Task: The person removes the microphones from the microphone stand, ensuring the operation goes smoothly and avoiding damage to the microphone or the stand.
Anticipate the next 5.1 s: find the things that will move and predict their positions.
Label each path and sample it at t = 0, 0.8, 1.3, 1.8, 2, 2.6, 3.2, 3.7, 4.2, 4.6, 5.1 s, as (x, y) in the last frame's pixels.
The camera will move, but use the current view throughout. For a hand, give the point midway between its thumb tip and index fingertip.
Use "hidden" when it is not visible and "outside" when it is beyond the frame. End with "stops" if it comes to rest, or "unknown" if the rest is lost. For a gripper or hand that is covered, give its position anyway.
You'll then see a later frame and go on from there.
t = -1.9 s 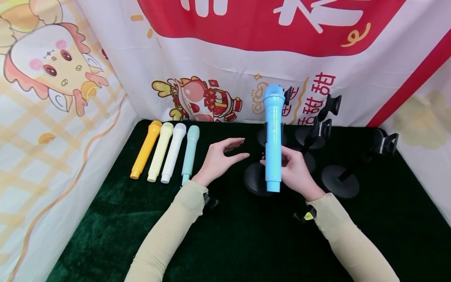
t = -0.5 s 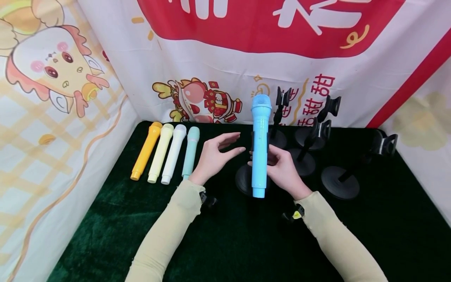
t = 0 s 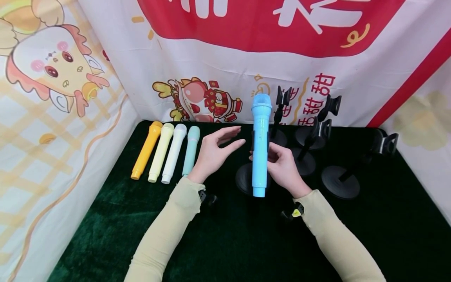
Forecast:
blue microphone: (261, 145) (260, 145) (260, 145) (260, 145) (261, 145) (261, 144) (261, 140) (261, 133) (262, 126) stops
left hand: (237, 134) (252, 128) (258, 127) (259, 126) (259, 125) (258, 124) (260, 119) (259, 113) (260, 107) (260, 104) (258, 103)

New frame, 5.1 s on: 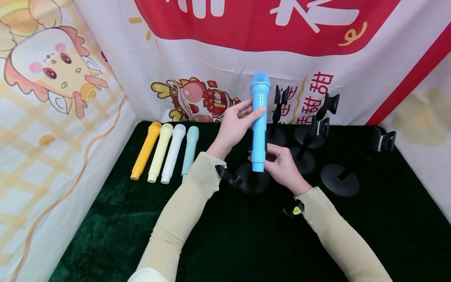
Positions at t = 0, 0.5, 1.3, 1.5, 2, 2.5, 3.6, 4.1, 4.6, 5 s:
blue microphone: (259, 122) (260, 123) (259, 123) (260, 122) (260, 121) (260, 118) (259, 106) stops
left hand: (256, 102) (256, 111) (255, 120) (255, 120) (255, 118) (256, 116) (256, 104) (255, 102) (254, 110) (255, 115)

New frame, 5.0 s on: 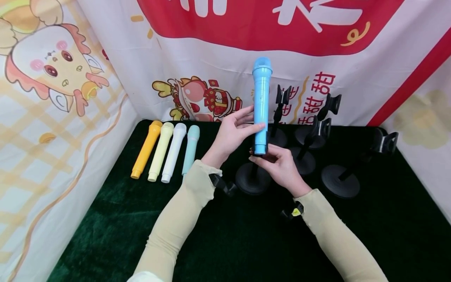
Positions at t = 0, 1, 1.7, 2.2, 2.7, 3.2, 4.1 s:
blue microphone: (261, 106) (262, 106) (262, 104) (263, 101) (263, 99) (257, 93) (238, 84)
left hand: (256, 114) (257, 121) (258, 119) (258, 116) (258, 114) (254, 107) (240, 100)

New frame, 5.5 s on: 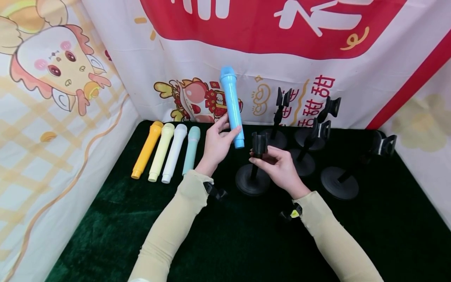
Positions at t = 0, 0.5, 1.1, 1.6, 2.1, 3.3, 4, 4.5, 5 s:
blue microphone: (233, 107) (235, 123) (227, 137) (223, 142) (212, 151) (202, 153) (200, 151) stops
left hand: (232, 119) (231, 131) (222, 144) (218, 149) (208, 156) (198, 158) (191, 155) (202, 151) (222, 157)

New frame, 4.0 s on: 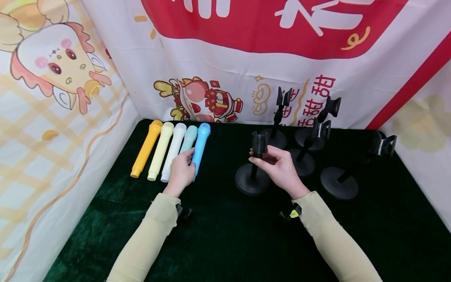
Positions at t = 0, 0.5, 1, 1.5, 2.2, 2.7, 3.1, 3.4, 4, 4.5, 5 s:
black microphone stand: (256, 162) (255, 162) (259, 164) (295, 174) (341, 186) (394, 186) (405, 169) (398, 154) (373, 141) (368, 139) (368, 140)
left hand: (191, 154) (201, 150) (221, 157) (226, 158) (225, 157) (226, 156) (226, 156) (225, 156) (230, 153) (231, 151) (229, 146)
right hand: (248, 155) (249, 155) (254, 155) (291, 163) (338, 175) (392, 170) (406, 152) (396, 138) (371, 130) (366, 127) (368, 127)

